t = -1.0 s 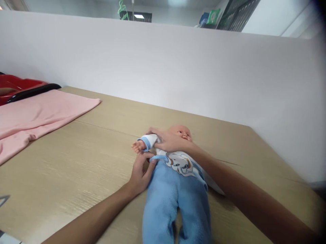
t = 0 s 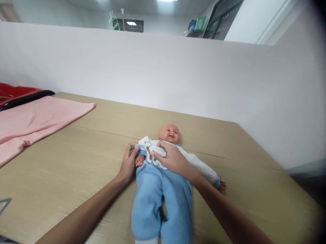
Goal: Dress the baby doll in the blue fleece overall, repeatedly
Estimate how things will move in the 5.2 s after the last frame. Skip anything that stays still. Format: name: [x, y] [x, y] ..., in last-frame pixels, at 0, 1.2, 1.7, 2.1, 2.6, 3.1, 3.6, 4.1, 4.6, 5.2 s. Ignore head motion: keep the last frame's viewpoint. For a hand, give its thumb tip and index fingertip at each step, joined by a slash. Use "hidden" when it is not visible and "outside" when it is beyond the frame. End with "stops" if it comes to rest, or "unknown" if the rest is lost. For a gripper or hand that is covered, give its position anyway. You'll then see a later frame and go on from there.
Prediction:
right hand: [153, 152]/[156, 154] [165, 145]/[168, 146] [169, 144]/[175, 145] [169, 143]/[174, 145] [171, 146]/[176, 149] [189, 166]/[191, 156] [208, 181]/[212, 171] [195, 157]/[205, 157] [187, 167]/[194, 167] [197, 160]/[192, 162]

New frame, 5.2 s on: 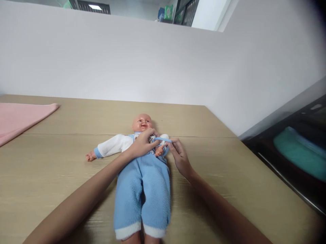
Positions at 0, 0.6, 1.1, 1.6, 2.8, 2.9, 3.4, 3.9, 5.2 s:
left hand: [160, 140]/[159, 139] [162, 140]/[160, 139] [158, 137]/[157, 136] [151, 134]/[150, 135] [122, 155]/[122, 157] [121, 156]/[120, 159] [120, 150]/[121, 153] [117, 156]/[118, 150] [153, 139]/[150, 127]
right hand: [168, 143]/[165, 145] [169, 140]/[168, 144] [163, 134]/[162, 138] [158, 138]/[159, 136] [170, 157]/[167, 153] [162, 163]/[160, 159] [163, 154]/[165, 153] [170, 161]/[169, 151] [161, 165]/[161, 156]

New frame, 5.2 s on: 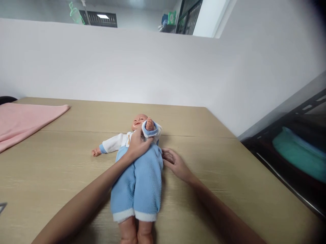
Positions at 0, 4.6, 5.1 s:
blue fleece overall: [138, 169] hidden [131, 168]
right hand: [160, 160]/[160, 152] [157, 158]/[157, 156] [177, 147]/[168, 148]

